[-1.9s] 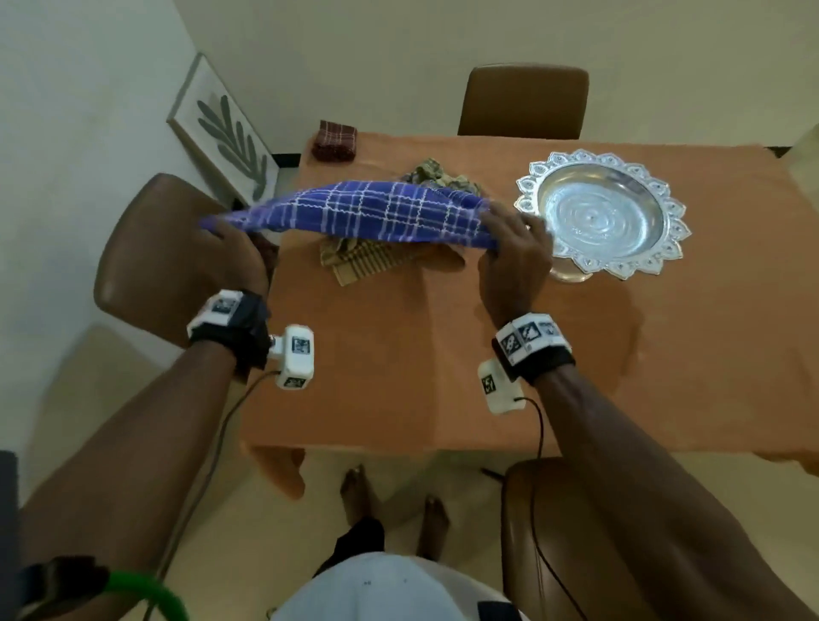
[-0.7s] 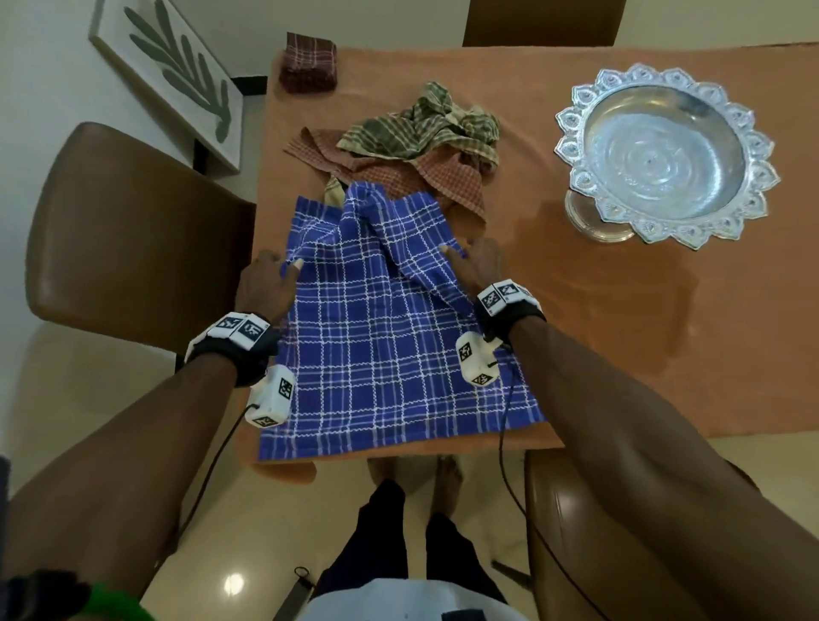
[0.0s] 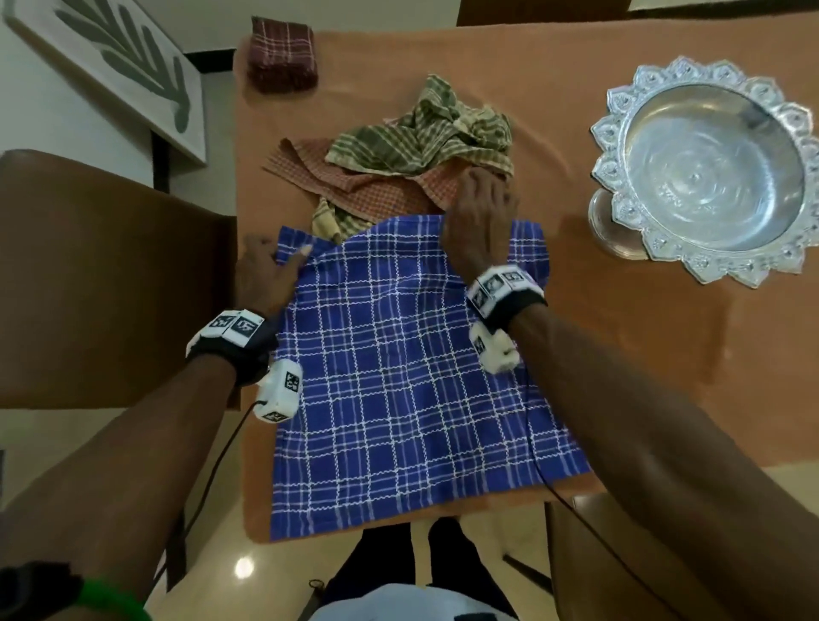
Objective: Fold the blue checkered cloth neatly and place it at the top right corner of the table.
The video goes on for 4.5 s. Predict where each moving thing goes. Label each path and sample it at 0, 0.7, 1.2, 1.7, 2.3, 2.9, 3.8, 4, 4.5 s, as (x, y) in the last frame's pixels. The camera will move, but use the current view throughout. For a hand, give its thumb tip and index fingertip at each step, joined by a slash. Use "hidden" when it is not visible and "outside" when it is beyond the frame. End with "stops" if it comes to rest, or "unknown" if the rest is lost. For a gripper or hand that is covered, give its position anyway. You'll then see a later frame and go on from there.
blue checkered cloth: (412, 374) (413, 377) (405, 373) (414, 362) (419, 375) (431, 399) (422, 378) (421, 378) (417, 372)
green checkered cloth: (429, 136) (433, 98) (456, 96) (470, 123) stops
orange checkered cloth: (377, 190) (387, 147) (381, 123) (399, 145) stops
left hand: (304, 250)/(275, 248) (312, 247)/(296, 252) (266, 231)/(244, 234) (355, 319)/(309, 296) (311, 439)/(254, 455) (319, 496)/(280, 497) (331, 379)/(280, 361) (391, 309)/(378, 279) (382, 290)/(362, 263)
right hand: (456, 209)/(471, 179) (406, 159)/(474, 132) (409, 113)/(439, 124) (487, 286)/(530, 259) (541, 383)/(560, 391) (580, 444)/(601, 432) (512, 357)/(544, 327) (388, 322)/(394, 282) (392, 281)/(405, 249)

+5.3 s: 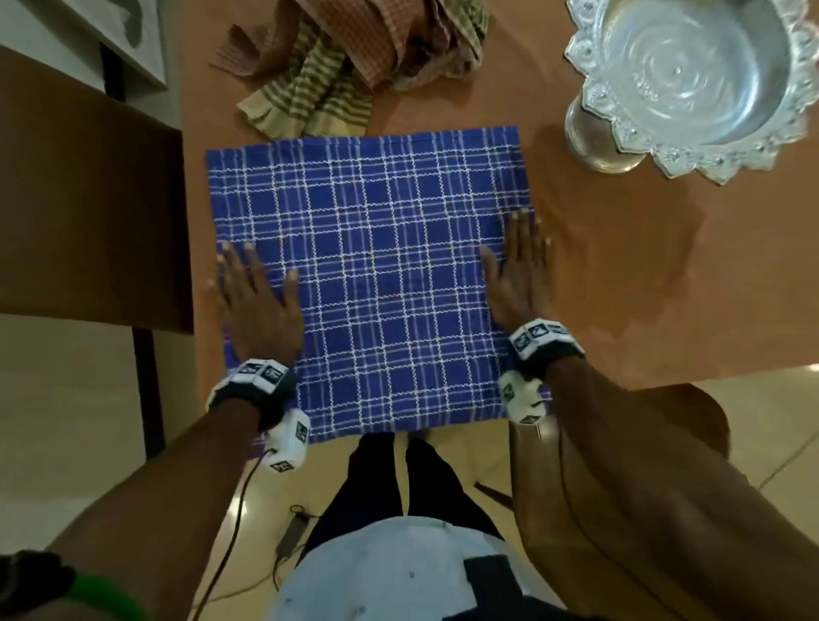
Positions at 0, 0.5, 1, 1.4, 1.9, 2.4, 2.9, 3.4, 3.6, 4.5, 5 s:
blue checkered cloth: (377, 282) (386, 284) (382, 296) (381, 305) (375, 300) (374, 265) (370, 218) (367, 213) stops
left hand: (293, 275)/(244, 252) (299, 341)/(257, 318) (300, 383)/(249, 367) (277, 401)/(234, 416) (249, 387)/(232, 388) (219, 279)/(218, 283) (208, 177)/(202, 171) (206, 147)/(207, 159) (208, 147)/(208, 162) (297, 145)/(277, 152) (297, 207)/(257, 184)
right hand: (487, 247)/(521, 216) (498, 311)/(528, 278) (560, 377)/(573, 394) (551, 397)/(564, 395) (542, 356)/(545, 340) (552, 234)/(551, 228) (526, 140)/(528, 147) (515, 121)/(519, 129) (511, 111)/(515, 125) (405, 161)/(413, 135) (462, 166)/(479, 131)

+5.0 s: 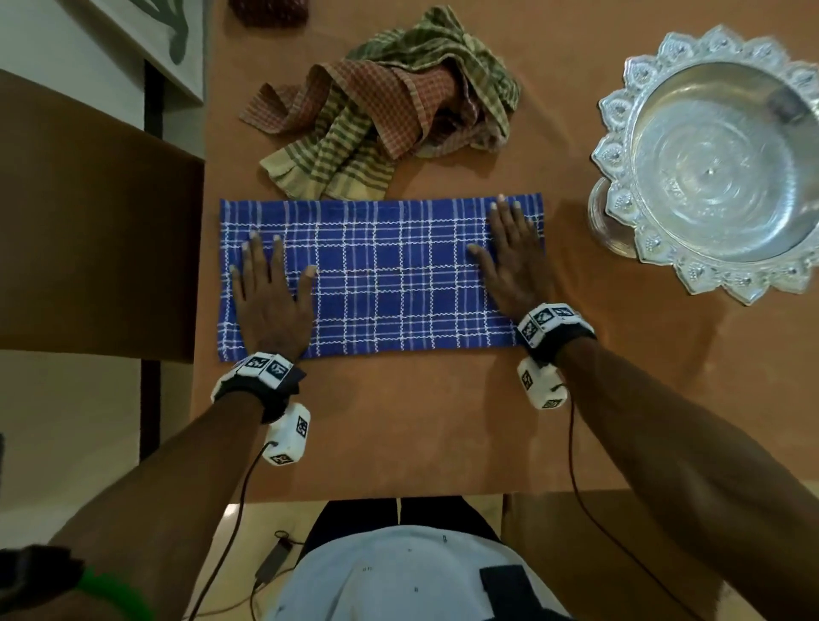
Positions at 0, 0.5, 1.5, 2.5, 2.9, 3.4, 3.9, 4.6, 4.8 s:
blue checkered cloth: (381, 275) (382, 277) (383, 278) (377, 282) (374, 283) (372, 282) (333, 273) (298, 280) (300, 280)
left hand: (307, 269)/(271, 242) (317, 286)/(286, 255) (298, 252)/(257, 220) (345, 282)/(320, 245) (506, 307)/(487, 281) (498, 244)/(454, 250) (308, 220)/(281, 236) (238, 247)/(230, 233) (244, 248)/(235, 230)
right hand: (478, 241)/(500, 205) (440, 291)/(468, 255) (471, 241)/(494, 206) (539, 300)/(563, 303) (521, 319)/(529, 329) (441, 327)/(441, 321) (303, 344)/(298, 338) (249, 370)/(234, 356) (254, 375)/(237, 359)

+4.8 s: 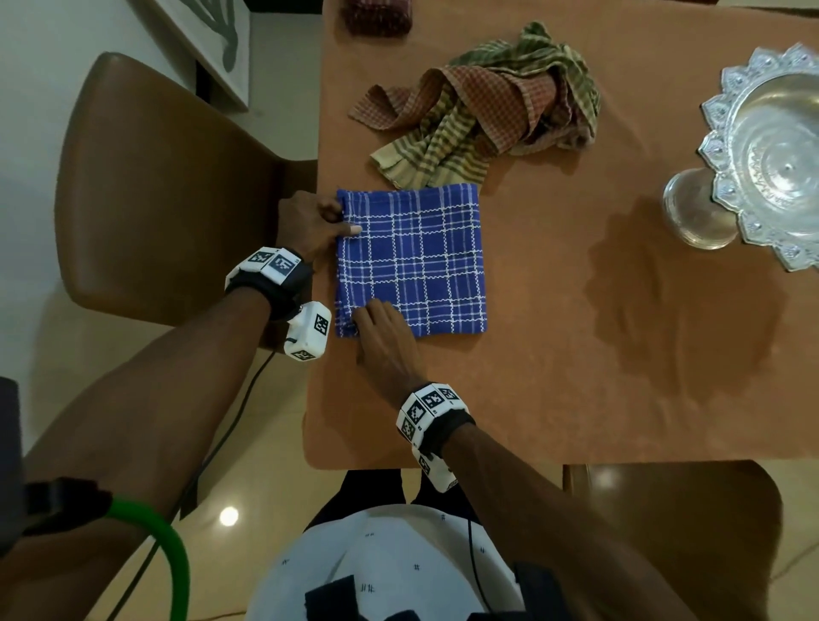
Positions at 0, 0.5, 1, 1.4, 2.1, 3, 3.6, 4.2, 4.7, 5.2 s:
blue checkered cloth: (412, 261) (410, 261) (409, 260) (408, 257) (410, 261) (409, 262) (417, 254) (475, 340) (463, 330) (465, 332)
left hand: (359, 231)/(346, 216) (354, 217)/(340, 205) (355, 212)/(330, 188) (411, 245)/(392, 217) (392, 252)/(367, 219) (393, 251)/(366, 220) (369, 253)/(353, 268) (425, 339)/(384, 348) (449, 311)/(422, 277) (452, 312)/(422, 278)
right hand: (370, 348)/(358, 332) (374, 346)/(368, 329) (377, 315)/(382, 297) (405, 245)/(420, 208) (454, 251)/(482, 224) (456, 272)/(483, 247) (477, 242)/(483, 252) (536, 335)/(548, 331) (479, 303)/(496, 267) (523, 329)/(544, 299)

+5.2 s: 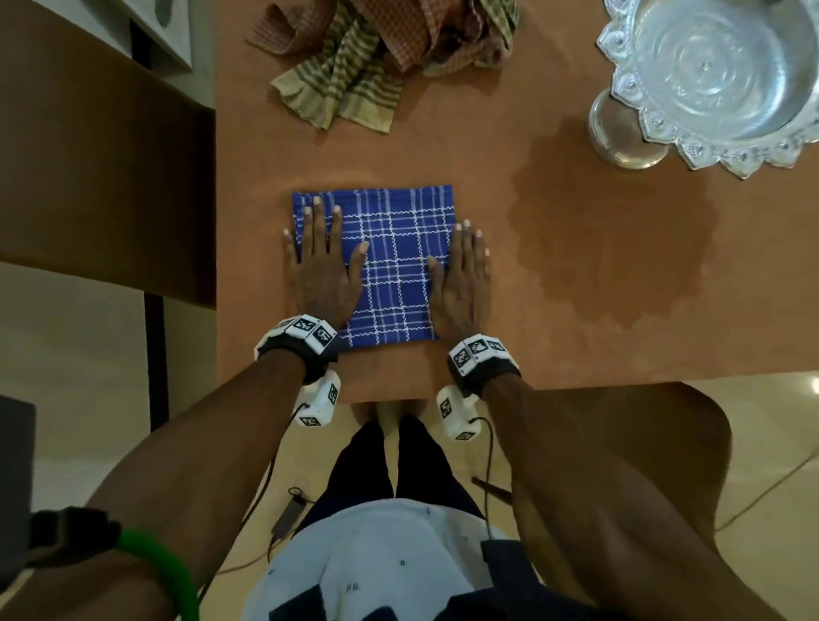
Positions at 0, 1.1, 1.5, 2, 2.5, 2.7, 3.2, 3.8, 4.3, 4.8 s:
blue checkered cloth: (379, 265) (380, 251) (379, 234) (391, 224) (392, 267) (393, 268) (399, 266) (392, 268) (395, 271) (338, 254)
left hand: (362, 245)/(332, 211) (317, 260)/(300, 215) (308, 238)/(306, 204) (303, 182)/(291, 196) (330, 238)/(306, 251) (348, 255)/(319, 245) (389, 265)/(355, 231) (369, 275)/(337, 243) (325, 194)/(363, 229) (336, 230)/(329, 237)
right hand: (437, 258)/(460, 227) (441, 236)/(446, 211) (458, 218)/(467, 209) (472, 189)/(478, 188) (460, 234)/(470, 209) (453, 240)/(465, 216) (431, 262)/(454, 227) (418, 253)/(449, 217) (444, 252)/(459, 261) (327, 300)/(327, 279)

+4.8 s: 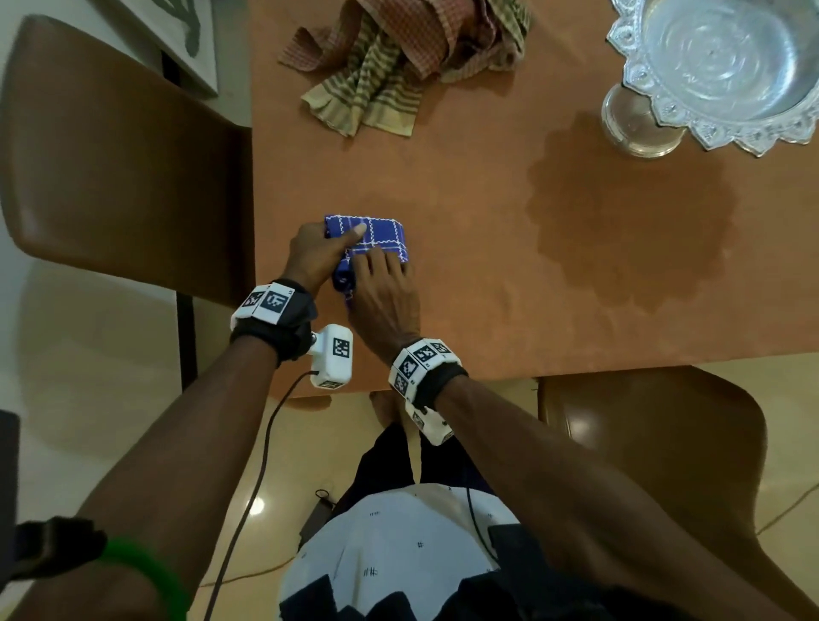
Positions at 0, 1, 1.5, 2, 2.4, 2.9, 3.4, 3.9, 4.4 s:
blue checkered cloth: (369, 248) (381, 253) (383, 259) (384, 265) (374, 265) (391, 257) (412, 189) outside outside
left hand: (367, 225)/(359, 235) (392, 257)/(379, 227) unknown
right hand: (360, 292)/(360, 272) (390, 306)/(386, 267) unknown

